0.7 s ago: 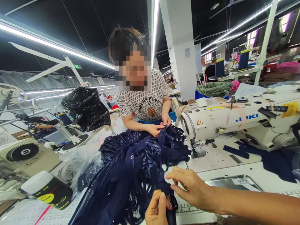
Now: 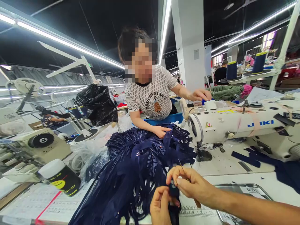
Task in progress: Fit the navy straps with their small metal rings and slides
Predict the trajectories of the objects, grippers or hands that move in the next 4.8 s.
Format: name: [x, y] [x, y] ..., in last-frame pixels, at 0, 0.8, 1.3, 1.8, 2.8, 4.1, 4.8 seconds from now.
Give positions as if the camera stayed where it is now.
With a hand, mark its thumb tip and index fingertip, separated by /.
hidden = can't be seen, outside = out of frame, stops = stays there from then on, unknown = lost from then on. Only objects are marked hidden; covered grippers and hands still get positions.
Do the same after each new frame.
navy strap with fabric tab: [173, 191] [152, 208] [138, 219] [148, 206] [166, 193] [186, 146] [178, 155]
wooden-handled awl: [189, 185] hidden hidden hidden [182, 194] hidden hidden

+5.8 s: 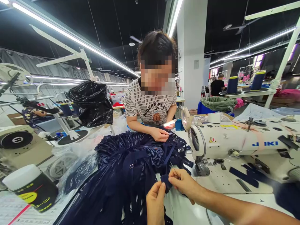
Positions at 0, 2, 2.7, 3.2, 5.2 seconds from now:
wooden-handled awl: [182, 184] hidden hidden hidden [197, 175]

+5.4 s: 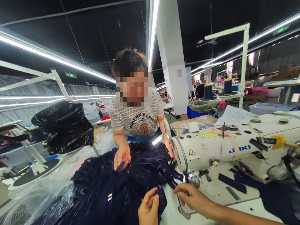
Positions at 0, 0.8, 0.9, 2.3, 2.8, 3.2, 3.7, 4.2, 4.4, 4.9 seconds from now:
navy strap with fabric tab: [161, 199] [160, 203] [160, 203] [160, 201] [156, 201] [155, 201] [155, 200] stops
wooden-handled awl: [180, 194] [176, 204] [176, 204] [175, 205] hidden hidden hidden hidden hidden hidden
left hand: [158, 194]/[157, 191] [160, 202]/[156, 195] [160, 202]/[156, 195] [160, 201]/[162, 205] [155, 202]/[157, 201] [155, 203]/[157, 204] [156, 202]/[158, 202] [154, 202]/[156, 203] [154, 202]/[156, 205] [153, 202]/[155, 205]
right hand: [178, 195]/[175, 198] [166, 199]/[168, 199] [165, 199]/[168, 200] [163, 197]/[165, 199] [176, 215]/[158, 203] [174, 214]/[157, 202] [173, 214]/[157, 203] [174, 217]/[159, 214] [174, 220]/[156, 212] [168, 213]/[154, 204]

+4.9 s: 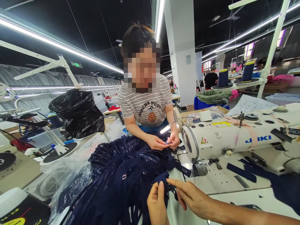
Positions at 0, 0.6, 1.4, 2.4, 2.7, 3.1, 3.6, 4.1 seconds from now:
left hand: [163, 182]/[164, 184] [163, 183]/[165, 185] [163, 184]/[164, 185] [162, 184]/[164, 184] [162, 182]/[164, 186] [170, 182]/[170, 182] [160, 183]/[163, 192] [164, 186]/[166, 186]
right hand: [176, 191]/[163, 184] [176, 191]/[163, 183] [176, 190]/[163, 186] [174, 189]/[162, 185] [177, 192]/[164, 186] [169, 183]/[162, 178] [189, 176]/[175, 171] [176, 189]/[165, 182]

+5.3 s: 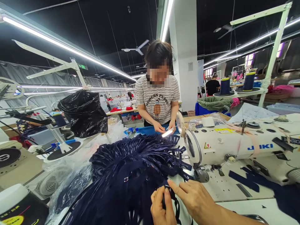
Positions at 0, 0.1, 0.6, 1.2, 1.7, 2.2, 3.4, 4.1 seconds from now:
navy strap with fabric tab: [167, 189] [167, 190] [179, 204] [162, 193] stops
left hand: [167, 192]/[167, 188] [166, 190]/[168, 188] [178, 200]/[180, 212] [161, 193]/[166, 200] [161, 194]/[165, 198] [161, 194]/[165, 194] [161, 194]/[167, 197] [161, 194]/[165, 193]
right hand: [181, 191]/[169, 182] [181, 191]/[168, 182] [183, 197]/[170, 206] [193, 201]/[176, 193] [181, 196]/[167, 190] [180, 196]/[167, 190] [181, 198]/[168, 191] [181, 195]/[167, 189]

